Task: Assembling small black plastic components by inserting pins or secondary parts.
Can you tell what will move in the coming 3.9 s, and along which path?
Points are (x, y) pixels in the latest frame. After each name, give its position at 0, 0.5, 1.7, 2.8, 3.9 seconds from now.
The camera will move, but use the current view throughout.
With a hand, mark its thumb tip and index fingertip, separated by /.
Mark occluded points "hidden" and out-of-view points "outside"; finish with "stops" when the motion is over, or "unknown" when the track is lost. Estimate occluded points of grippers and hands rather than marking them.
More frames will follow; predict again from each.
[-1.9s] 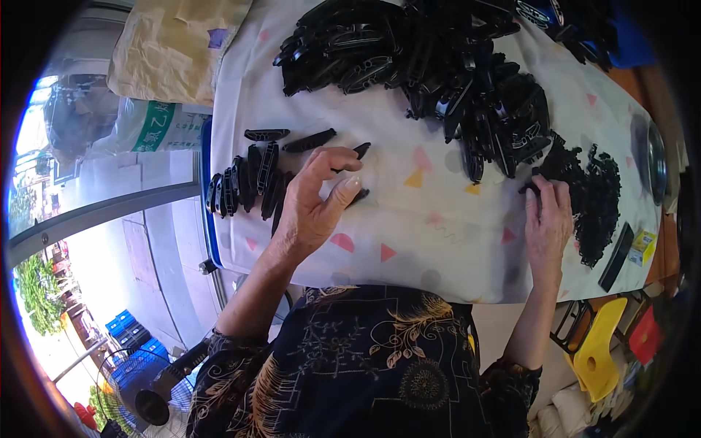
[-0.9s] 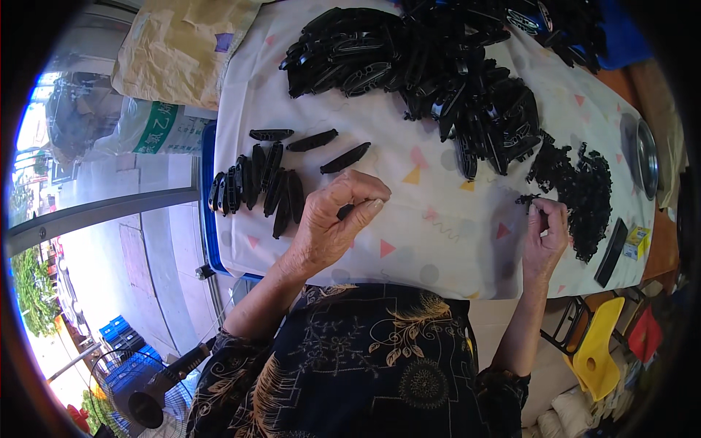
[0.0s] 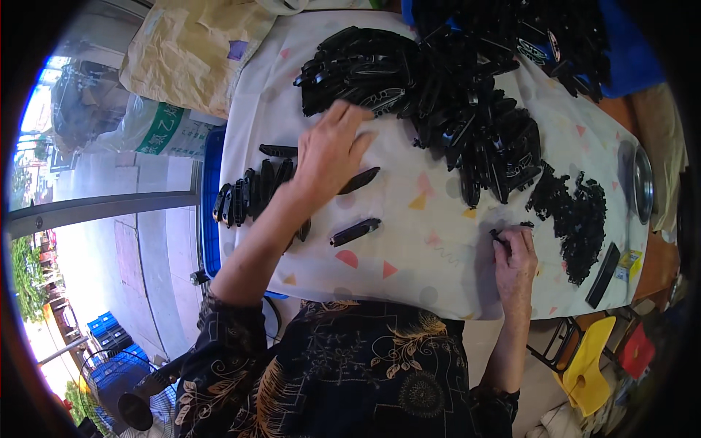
black oblong plastic shell: hidden (377, 92) (445, 259) (460, 257) hidden
left hand: (373, 137)/(370, 126) (373, 116)/(372, 103) (432, 278)/(454, 235) (456, 261)/(473, 232) (435, 221)/(430, 202)
right hand: (501, 244)/(505, 237) (499, 248)/(501, 247) (457, 282)/(454, 276) (467, 265)/(473, 245) (522, 246)/(526, 241)

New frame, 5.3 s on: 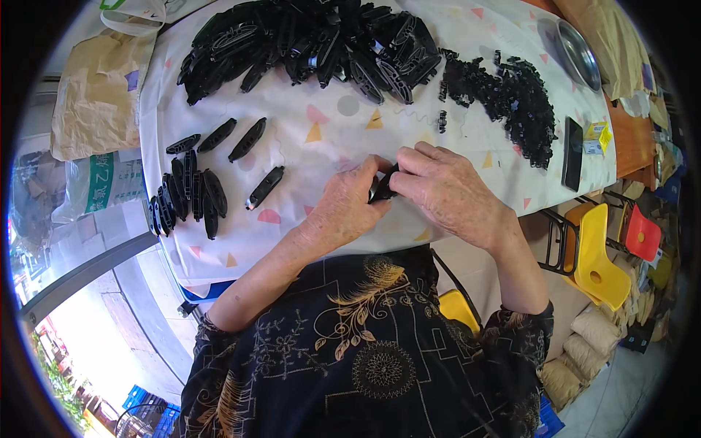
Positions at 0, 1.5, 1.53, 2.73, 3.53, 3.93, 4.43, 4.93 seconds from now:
black oblong plastic shell: (382, 184) (357, 181) (352, 182) hidden (314, 173) stops
black oblong plastic shell: hidden hidden hidden (381, 120) (404, 146) (402, 152) (397, 179) (363, 154)
small black plastic clip: (441, 122) (441, 122) (441, 122) (430, 152) hidden hidden hidden hidden
left hand: (388, 202)/(385, 166) (358, 200)/(372, 166) (355, 203)/(367, 171) (386, 124)/(383, 106) (398, 173)/(400, 125) (400, 178)/(399, 127) (379, 200)/(412, 157) (381, 94)/(396, 85)
right hand: (415, 195)/(409, 188) (405, 180)/(407, 168) (417, 167)/(422, 155) (431, 161)/(431, 158) (411, 161)/(415, 161) (400, 166)/(399, 140) (433, 162)/(436, 147) (466, 117)/(470, 112)

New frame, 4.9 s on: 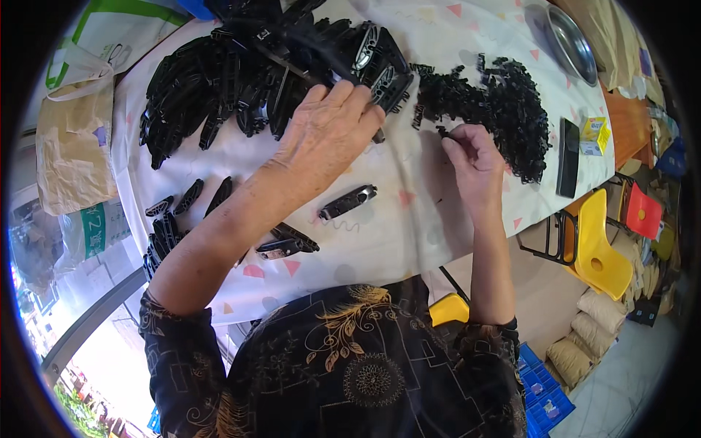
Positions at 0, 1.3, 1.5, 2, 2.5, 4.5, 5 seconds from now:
black oblong plastic shell: (370, 123) (389, 190) (388, 188) (386, 181) (387, 181) (390, 175) (398, 185)
left hand: (348, 131)/(364, 119) (387, 221)/(396, 179) (384, 219)/(393, 176) (383, 213)/(389, 167) (384, 210)/(388, 161) (384, 201)/(381, 141) (394, 206)/(387, 146)
right hand: (447, 140)/(452, 133) (412, 209)/(411, 211) (409, 209)/(410, 211) (404, 203)/(404, 203) (404, 194)/(404, 198) (394, 185)/(395, 185) (391, 193)/(392, 161)

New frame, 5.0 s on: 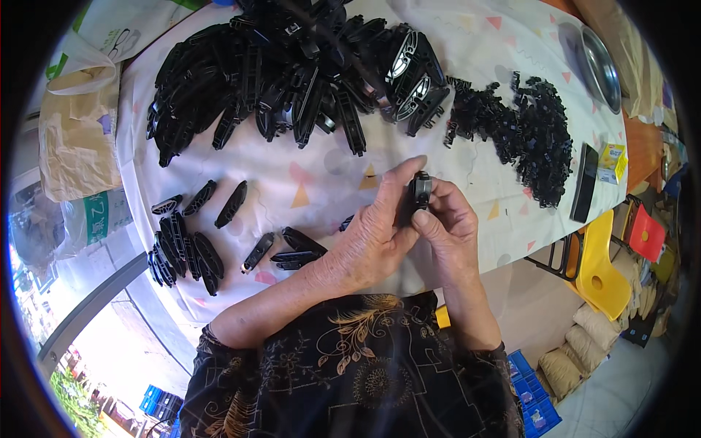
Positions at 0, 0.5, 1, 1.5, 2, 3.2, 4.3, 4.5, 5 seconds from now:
black oblong plastic shell: (294, 260) (294, 260) (294, 260) (294, 260) (294, 260) (294, 260) (294, 260) (294, 260) (259, 264)
black oblong plastic shell: (346, 223) (346, 223) (346, 223) (346, 223) (346, 223) (346, 223) (346, 223) (346, 223) (267, 217)
black oblong plastic shell: (417, 197) (366, 264) (366, 264) (366, 264) (366, 264) (366, 264) hidden hidden hidden
black oblong plastic shell: hidden hidden (386, 148) (433, 235) (428, 238) (425, 226) (423, 224) (397, 228) (334, 237)
small black plastic clip: hidden hidden (464, 177) (457, 238) (447, 248) hidden hidden hidden hidden
left hand: (416, 224)/(414, 163) (370, 206)/(398, 182) (372, 163)/(385, 135) (427, 231)/(441, 208) (425, 237)/(440, 214) (415, 229)/(432, 199) (415, 248)/(430, 195) (410, 259)/(427, 235) (343, 221)/(341, 207)
right hand: (415, 214)/(419, 179) (446, 172)/(450, 159) (454, 182)/(466, 177) (451, 248)/(465, 253) (449, 256)/(460, 262) (438, 242)/(442, 239) (425, 238)/(426, 213) (440, 243)/(436, 223) (434, 225)/(431, 220)

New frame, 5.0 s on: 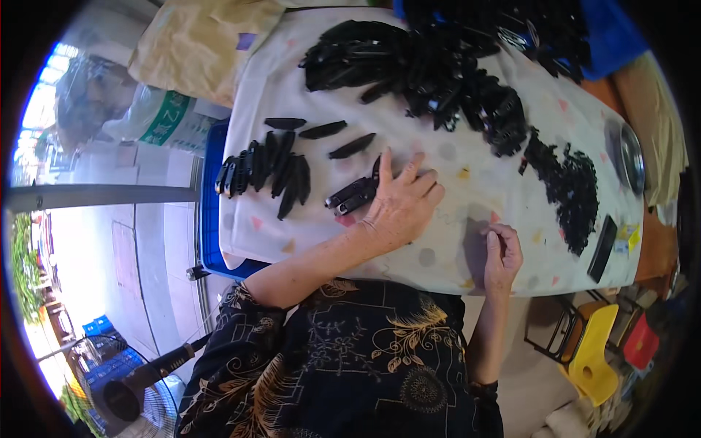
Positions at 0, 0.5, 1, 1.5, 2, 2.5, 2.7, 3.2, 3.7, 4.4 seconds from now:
black oblong plastic shell: (421, 210) (371, 203) (371, 203) (359, 194) hidden hidden hidden hidden hidden hidden
black oblong plastic shell: hidden hidden hidden hidden hidden hidden hidden (487, 168) (444, 202) (454, 222)
black oblong plastic shell: (352, 146) (307, 121) hidden hidden hidden hidden hidden hidden hidden hidden
black oblong plastic shell: (323, 130) (276, 121) hidden hidden hidden hidden hidden hidden hidden hidden
bunch of black plastic shells: (264, 168) (250, 168) hidden hidden hidden hidden hidden hidden hidden hidden
small black plastic clip: (522, 166) (522, 166) (522, 166) (522, 166) (522, 166) (520, 166) (522, 160) (513, 198) (498, 216) (497, 224)
left hand: (429, 202)/(433, 190) (343, 150)/(343, 128) (238, 147)/(232, 131) (377, 223)/(386, 210) (225, 142)/(223, 131) (503, 150)/(510, 149) (503, 148)/(511, 146) (464, 172)/(478, 166) (441, 202)/(449, 194) (450, 215)/(460, 208)
right hand: (492, 234)/(491, 229) (495, 231)/(494, 226) (499, 224)/(499, 219) (488, 224)/(488, 221) (520, 179)/(526, 176) (517, 176)/(526, 174) (516, 169)/(525, 167) (507, 208)/(514, 203) (498, 230)/(505, 225) (496, 230)/(497, 229)

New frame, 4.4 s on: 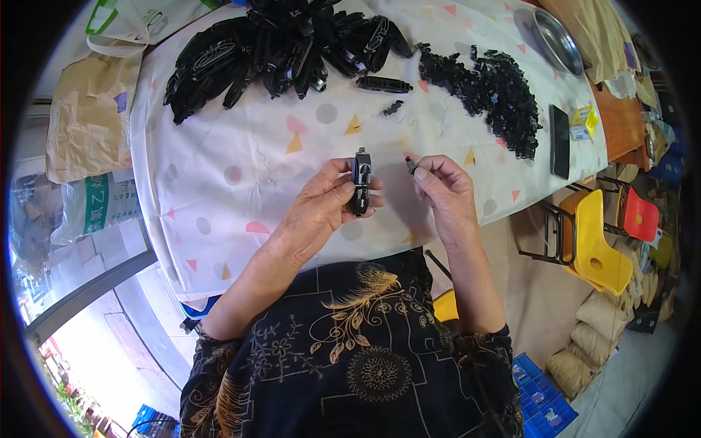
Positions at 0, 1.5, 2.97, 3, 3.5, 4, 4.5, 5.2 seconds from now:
black oblong plastic shell: (360, 183) (361, 215) (349, 170) (349, 170) (350, 173) (349, 172) (361, 170) (338, 146)
left hand: (351, 179)/(363, 166) (358, 206)/(373, 193) (351, 200)/(343, 153) (351, 201)/(343, 153) (352, 202)/(348, 154) (352, 200)/(346, 153) (365, 196)/(365, 143) (378, 97)/(388, 89)
right hand: (416, 171)/(417, 169) (383, 223)/(381, 218) (360, 181)/(360, 179) (361, 180)/(361, 179) (361, 183)/(362, 184) (357, 183)/(358, 174) (358, 186)/(353, 167) (405, 118)/(397, 105)

